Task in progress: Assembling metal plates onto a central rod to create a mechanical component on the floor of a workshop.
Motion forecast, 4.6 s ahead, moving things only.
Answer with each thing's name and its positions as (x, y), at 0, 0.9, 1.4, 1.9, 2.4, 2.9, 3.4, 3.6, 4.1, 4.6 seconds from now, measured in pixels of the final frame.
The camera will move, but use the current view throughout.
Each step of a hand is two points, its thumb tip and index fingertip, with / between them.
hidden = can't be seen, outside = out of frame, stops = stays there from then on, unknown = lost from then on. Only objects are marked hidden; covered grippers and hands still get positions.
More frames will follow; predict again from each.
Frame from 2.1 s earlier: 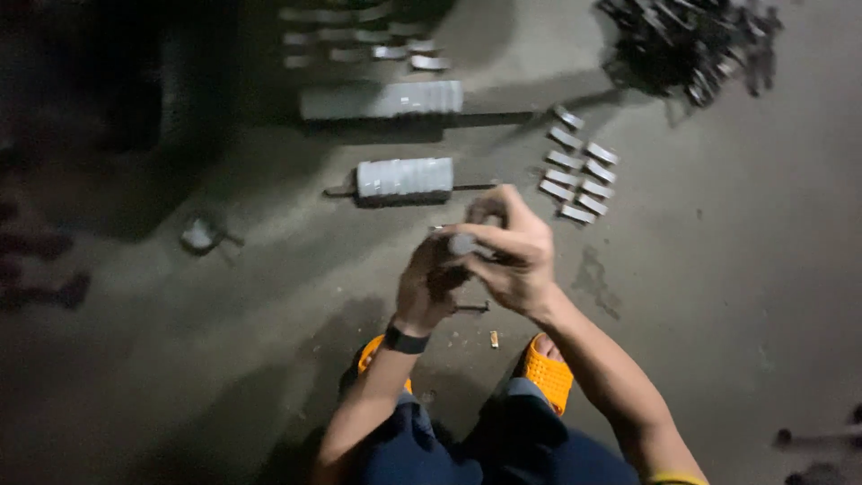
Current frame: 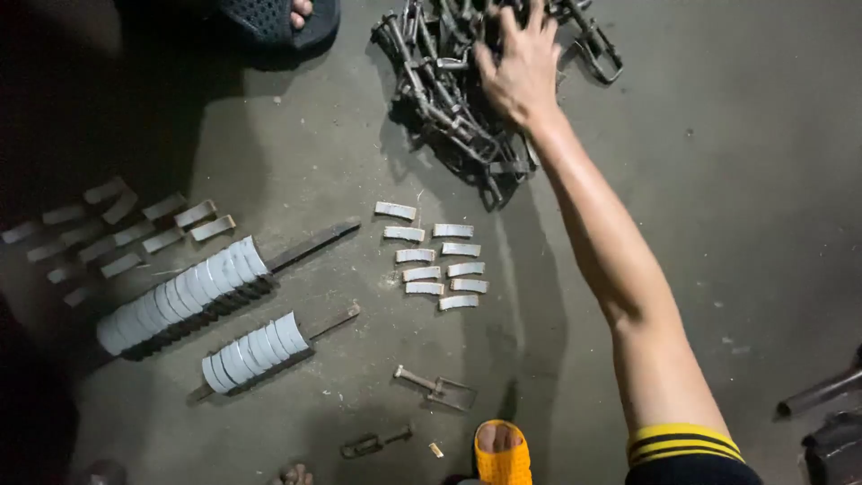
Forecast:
curved dark steel strip: hidden (565, 126) (545, 164) outside outside outside outside outside outside outside
right hand: (477, 43)/(495, 5) (577, 134)/(582, 128) (569, 180)/(574, 183) outside outside outside outside outside outside outside

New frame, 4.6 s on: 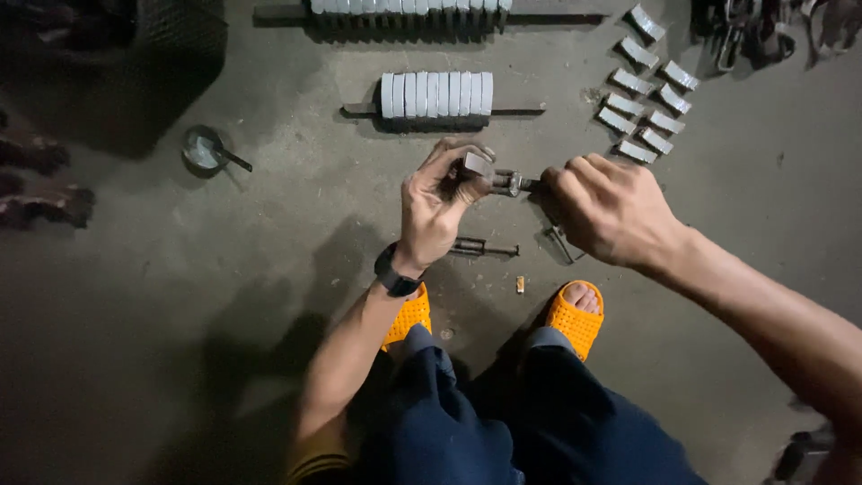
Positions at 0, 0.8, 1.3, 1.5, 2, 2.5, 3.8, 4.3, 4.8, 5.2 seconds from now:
screw clamp with curved brake shoe: (505, 182) (511, 186) (522, 206) (513, 210) (518, 217) (460, 229) (483, 233) (497, 225) (502, 239) (387, 256)
curved dark steel strip: (477, 164) (501, 168) (506, 190) (508, 197) (511, 212) (468, 221) (480, 215) (486, 221) hidden hidden
wide-frame screw clamp: (559, 242) (559, 242) (559, 242) (559, 242) (559, 242) (551, 214) (569, 214) (549, 239) stops
narrow-loop screw clamp: (481, 249) (481, 249) (481, 249) (481, 249) (481, 249) (481, 249) (481, 249) (481, 249) (473, 243) (467, 238)
left hand: (490, 177)/(490, 159) (512, 181)/(511, 166) (522, 217)/(517, 179) (495, 226)/(509, 190) (504, 220)/(495, 185) (457, 211)/(462, 212) (486, 220)/(486, 212) (476, 227)/(458, 179) (478, 233)/(494, 201) (416, 260)/(396, 250)
right hand: (546, 188)/(552, 188) (535, 201)/(537, 198) (536, 213)/(541, 241) (532, 226)/(541, 251) (526, 239)/(519, 262) (561, 236)/(572, 219) (572, 231)/(581, 219) (506, 259)/(505, 273) (507, 263)/(502, 276) (478, 242)/(482, 226)

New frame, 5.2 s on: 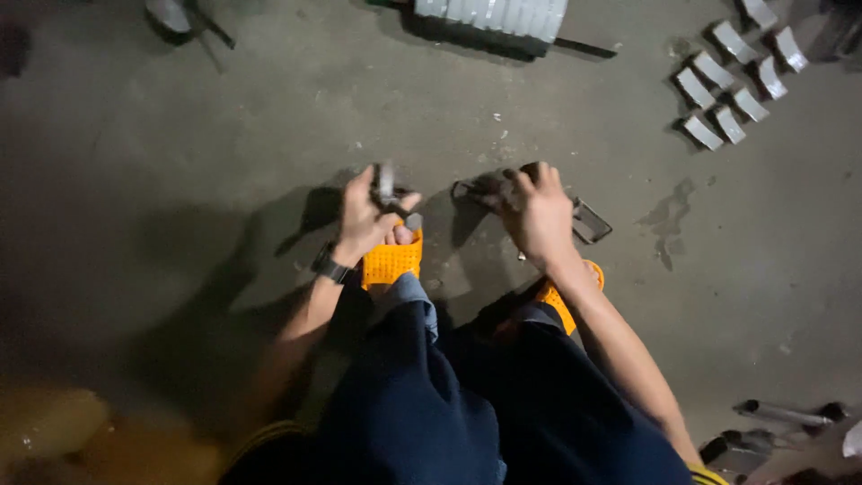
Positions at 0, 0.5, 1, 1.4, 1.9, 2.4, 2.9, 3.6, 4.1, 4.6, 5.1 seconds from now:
screw clamp with curved brake shoe: (392, 197) (443, 222) (496, 255) (516, 228) (522, 160) (497, 142) (486, 175) (511, 195) (299, 75) outside hidden
curved dark steel strip: hidden hidden hidden (528, 213) (537, 139) (491, 116) (489, 148) (507, 195) (312, 74) hidden hidden
narrow-loop screw clamp: (485, 193) (548, 247) (511, 318) (537, 283) (559, 215) (582, 208) (515, 211) (523, 229) (480, 187) (479, 207) (459, 208)
left hand: (425, 208)/(403, 191) (449, 231)/(436, 216) (483, 272)/(514, 231) (526, 239)/(530, 225) (539, 170)/(534, 164) (495, 151)/(489, 116) (455, 168)/(483, 121) (508, 231)/(503, 242) (301, 104)/(289, 84) outside outside
right hand: (499, 202)/(509, 184) (532, 238)/(524, 209) (510, 337)/(485, 335) (525, 326)/(504, 289) (536, 201)/(543, 187) (577, 215)/(574, 178) (489, 224)/(499, 203) (514, 238)/(503, 249) (455, 203)/(456, 173) (503, 223)/(513, 187) (560, 226)/(566, 203)

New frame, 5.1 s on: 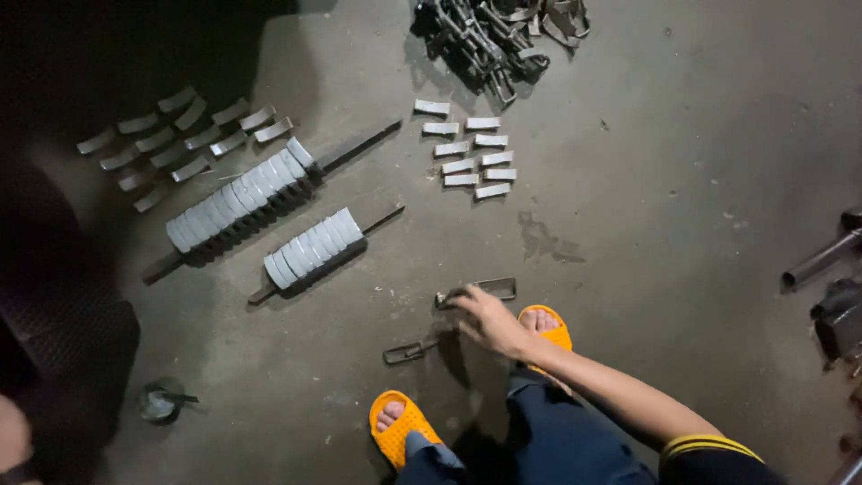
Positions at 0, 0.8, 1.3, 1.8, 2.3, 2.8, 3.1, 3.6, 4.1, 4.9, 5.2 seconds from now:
long-bolt screw clamp: hidden hidden (606, 51) (620, 6) (608, 44) (449, 304) (397, 357) (292, 432) (244, 354) (335, 271) (347, 304)
curved gray-coated brake shoe: (349, 226) (349, 226) (349, 226) (349, 226) (349, 226) (349, 226) (349, 226) (354, 232) (374, 268) (338, 316) (350, 324)
left hand: (18, 385)/(26, 385) (346, 431)/(318, 415) unknown
right hand: (457, 320)/(446, 305) (538, 64)/(554, 32) (603, 43)/(605, 46) outside (614, 30)/(605, 25) (432, 274)/(424, 280) (382, 339)/(370, 319) (368, 254)/(371, 245) (397, 288)/(402, 286) (358, 347)/(354, 331) (316, 325)/(313, 308)

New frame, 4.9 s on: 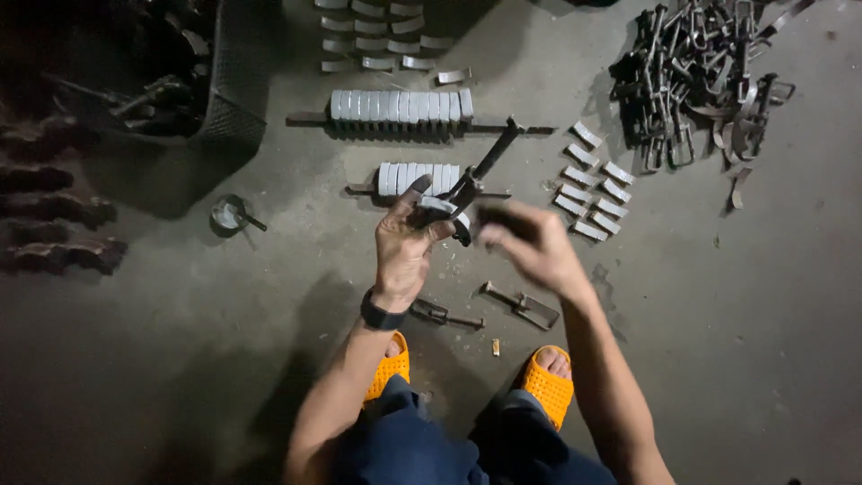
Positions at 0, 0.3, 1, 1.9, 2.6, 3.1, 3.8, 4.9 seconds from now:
long-bolt screw clamp: (474, 178) (469, 205) (418, 252) (442, 249) (477, 256) (485, 266) (439, 220) (399, 254)
curved gray-coated brake shoe: (446, 216) (455, 224) (423, 243) (420, 247) (429, 249) (431, 255) (436, 239) (408, 272)
small curved lining plate: hidden hidden (603, 217) (571, 218) (412, 249) (412, 256) (404, 226) (438, 270)
left hand: (452, 228)/(428, 180) (443, 214)/(454, 208) (407, 236)/(427, 225) (405, 244)/(420, 232) (427, 260)/(430, 237) (430, 268)/(429, 258) (426, 228)/(434, 233) (395, 253)/(401, 253)
right hand: (475, 229)/(476, 218) (456, 194)/(462, 182) (531, 214)/(556, 173) (559, 230)/(558, 224) (454, 270)/(471, 269) (448, 270)/(463, 271) (419, 237)/(424, 202) (719, 171)/(731, 171)

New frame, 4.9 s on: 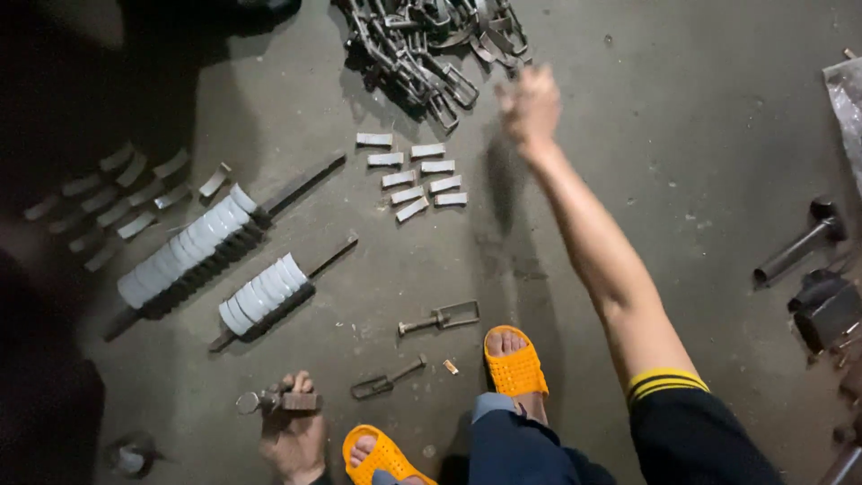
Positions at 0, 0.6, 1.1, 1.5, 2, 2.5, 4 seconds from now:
long-bolt screw clamp: (272, 399) (240, 370) (166, 398) (186, 402) (173, 465) outside (331, 381)
curved gray-coated brake shoe: (296, 401) (243, 392) (175, 463) (210, 434) outside (205, 470) (284, 398)
curved dark steel strip: (519, 74) (348, 294) (176, 455) (184, 427) (155, 483) (182, 463) (286, 384)
left hand: (266, 402)/(274, 394) (228, 397)/(230, 384) (173, 443)/(168, 419) (185, 433)/(188, 425) (197, 437)/(199, 418) (181, 467)/(185, 452) (307, 395)/(299, 385)
right hand: (492, 93)/(502, 85) (358, 292)/(356, 277) outside/(160, 482) outside outside outside (362, 375)/(362, 368)

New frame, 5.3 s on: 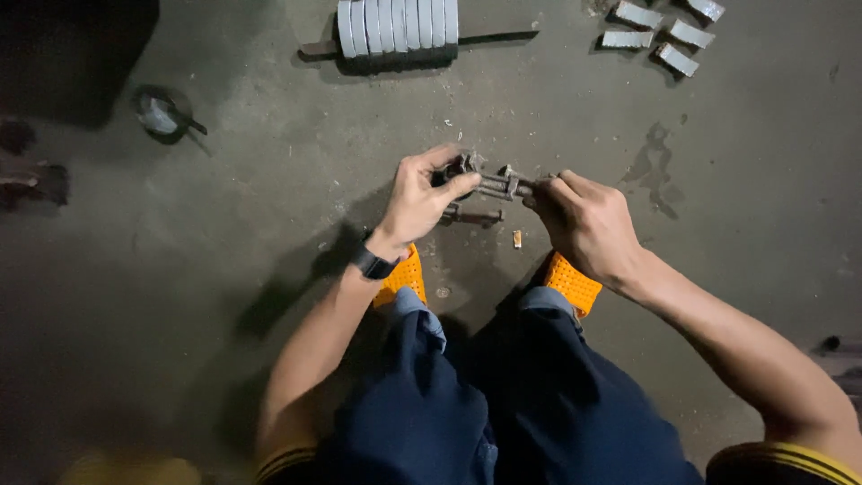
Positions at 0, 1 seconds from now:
right hand: (534, 202)/(542, 200) (526, 203)/(534, 224)

